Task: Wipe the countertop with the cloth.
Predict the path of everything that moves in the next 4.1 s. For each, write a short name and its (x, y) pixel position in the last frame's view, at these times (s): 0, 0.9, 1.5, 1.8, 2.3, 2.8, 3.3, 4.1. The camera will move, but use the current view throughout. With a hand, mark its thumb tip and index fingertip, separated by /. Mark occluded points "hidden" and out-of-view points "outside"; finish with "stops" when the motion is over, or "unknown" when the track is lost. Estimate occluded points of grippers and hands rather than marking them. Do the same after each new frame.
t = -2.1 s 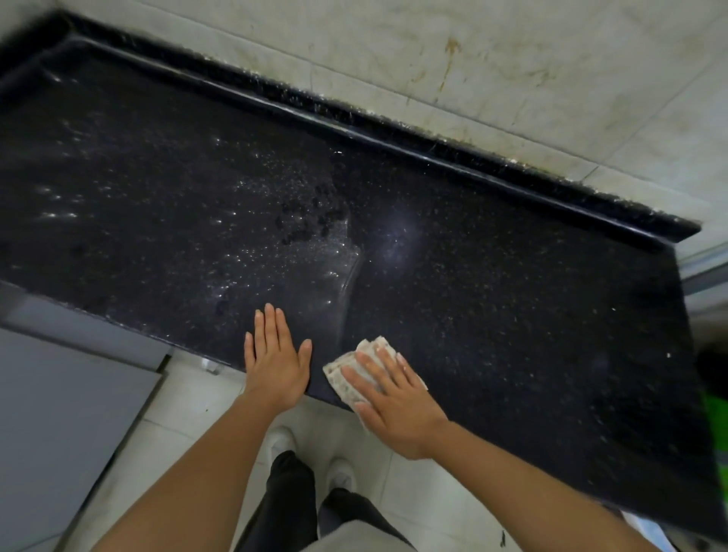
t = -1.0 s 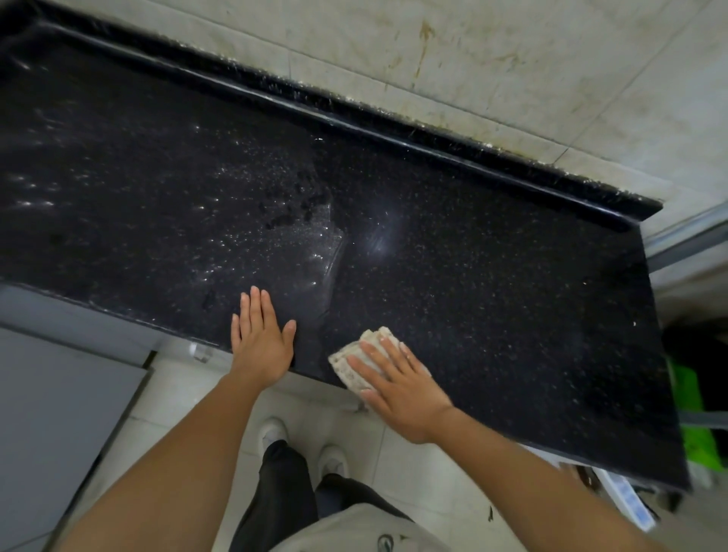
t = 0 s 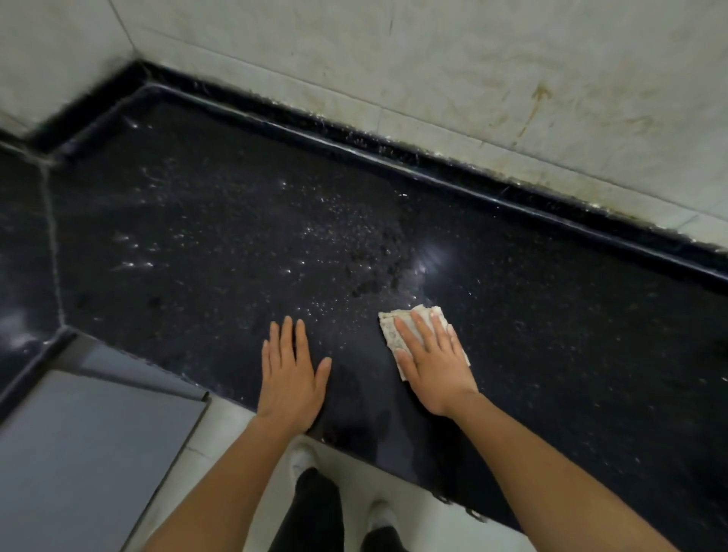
white folded cloth: (419, 338) (380, 335) (469, 260) (366, 243) (405, 251) (339, 245) (342, 229) (362, 194)
left hand: (328, 354)/(294, 318) (287, 297)/(253, 269) (286, 292)/(253, 266) (286, 293)/(252, 265) (287, 294)/(253, 265) (284, 290)/(252, 266) (284, 291)/(251, 264) (299, 222)/(251, 203)
right hand: (401, 348)/(403, 315) (366, 347)/(368, 318) (447, 256)/(467, 240) (345, 245)/(354, 221) (392, 256)/(394, 233) (318, 250)/(324, 223) (331, 235)/(328, 213) (342, 195)/(351, 175)

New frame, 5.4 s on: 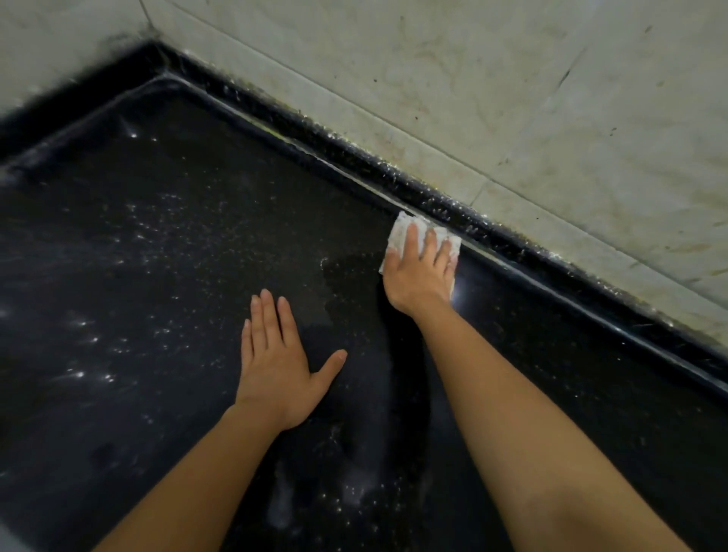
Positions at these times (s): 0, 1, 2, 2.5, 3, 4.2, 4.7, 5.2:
white folded cloth: (422, 250) (428, 255) (428, 451) outside outside outside (445, 483) outside
left hand: (346, 344)/(275, 292) (344, 348)/(273, 292) outside/(160, 485) outside/(129, 504) outside/(135, 501) outside/(138, 499) outside/(121, 512) outside/(124, 512)
right hand: (396, 248)/(416, 224) (404, 260)/(415, 232) (396, 456)/(419, 409) outside outside/(259, 544) outside (413, 486)/(439, 438) outside/(253, 535)

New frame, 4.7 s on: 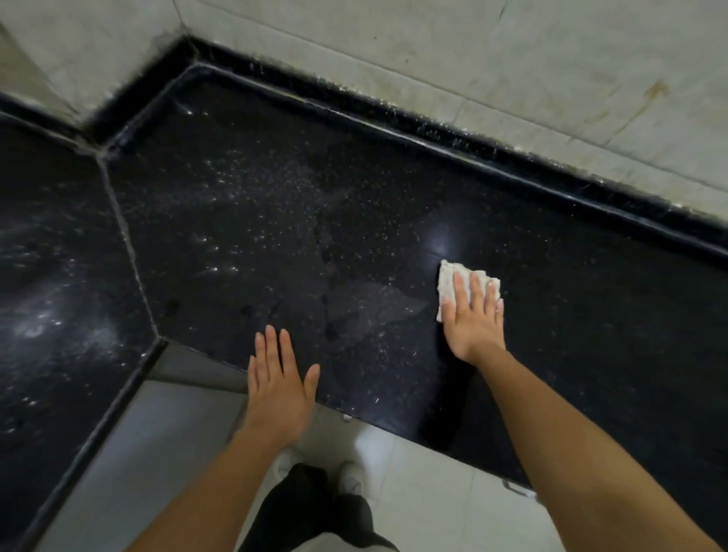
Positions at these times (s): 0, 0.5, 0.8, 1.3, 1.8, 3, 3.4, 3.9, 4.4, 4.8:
white folded cloth: (469, 295) (370, 354) (382, 368) (387, 255) (341, 374) (319, 377) (255, 283) (260, 325) (189, 310) (176, 272)
left hand: (313, 366)/(276, 332) (313, 365)/(277, 330) (315, 363)/(277, 330) (312, 363)/(277, 330) (271, 360)/(244, 325) (217, 339)/(169, 319) (206, 336)/(171, 319) (202, 341)/(171, 314) (159, 356)/(152, 343) (171, 344)/(154, 337)
right hand: (449, 299)/(459, 273) (361, 373)/(358, 335) (387, 388)/(371, 357) (366, 264)/(373, 236) (342, 406)/(329, 368) (320, 408)/(307, 373) (252, 295)/(239, 265) (256, 343)/(247, 310) (182, 328)/(163, 300) (169, 291)/(154, 261)

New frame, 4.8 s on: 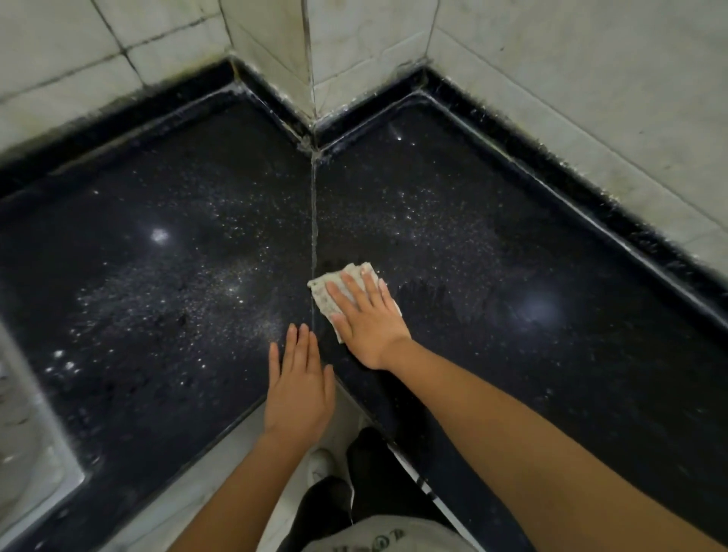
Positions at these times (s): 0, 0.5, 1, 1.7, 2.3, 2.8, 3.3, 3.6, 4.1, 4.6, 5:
white folded cloth: (348, 297) (467, 283) (464, 311) (440, 275) (525, 225) (429, 256) (470, 229) (387, 270) (434, 240) (461, 195) (500, 215)
left hand: (326, 369)/(306, 347) (390, 325)/(356, 287) (390, 318)/(352, 283) (389, 311)/(350, 281) (383, 319)/(346, 297) (382, 317)/(346, 297) (382, 315)/(345, 290) (380, 323)/(346, 301) (376, 313)/(347, 280) (343, 174)/(309, 147) (326, 157)/(296, 135)
right hand: (337, 313)/(333, 279) (456, 287)/(459, 259) (463, 325)/(456, 294) (417, 280)/(427, 251) (507, 227)/(519, 210) (413, 266)/(416, 234) (450, 233)/(463, 212) (378, 285)/(371, 254) (420, 246)/(423, 221) (450, 197)/(456, 176) (484, 218)/(497, 199)

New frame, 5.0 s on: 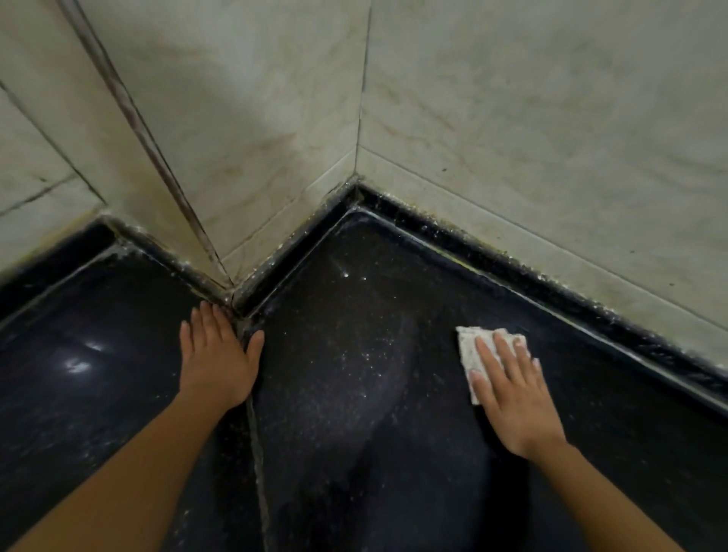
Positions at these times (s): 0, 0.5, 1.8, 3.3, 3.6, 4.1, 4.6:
white folded cloth: (495, 362) (421, 287) (367, 236) (392, 326) (385, 387) (350, 259) (280, 363)
left hand: (257, 329)/(210, 304) (258, 328)/(210, 304) (256, 323)/(208, 300) (256, 324)/(210, 302) (257, 326)/(211, 303) (255, 326)/(210, 303) (234, 329)/(212, 301)
right hand: (479, 374)/(483, 336) (397, 287)/(416, 263) (341, 240)/(361, 221) (383, 342)/(385, 306) (387, 414)/(370, 372) (328, 268)/(337, 241) (272, 393)/(258, 351)

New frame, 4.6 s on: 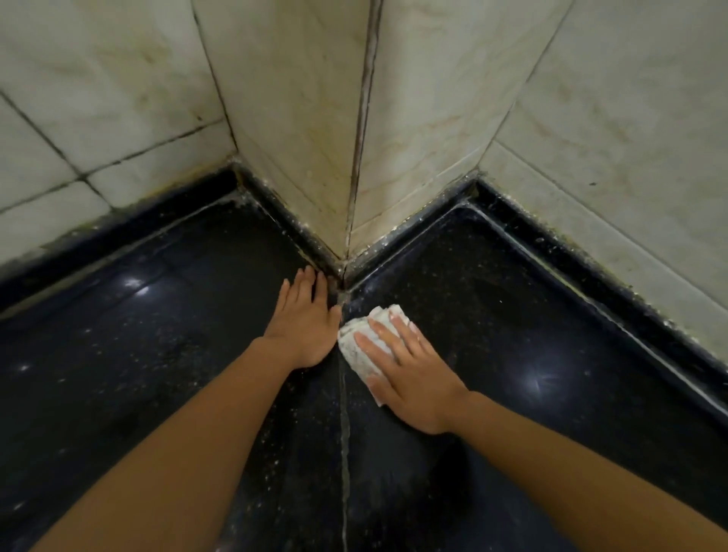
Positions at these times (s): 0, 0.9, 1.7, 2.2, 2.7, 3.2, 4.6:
white folded cloth: (379, 345) (431, 304) (430, 513) (404, 364) (383, 458) (373, 375) outside
left hand: (339, 300)/(319, 268) (332, 306)/(321, 271) (409, 541)/(339, 425) (406, 544)/(337, 426) outside/(329, 456) outside/(323, 459) (344, 531)/(324, 456)
right hand: (368, 372)/(358, 327) (420, 315)/(421, 280) (426, 548)/(409, 485) (391, 378)/(390, 336) (383, 493)/(362, 443) (364, 395)/(357, 352) outside

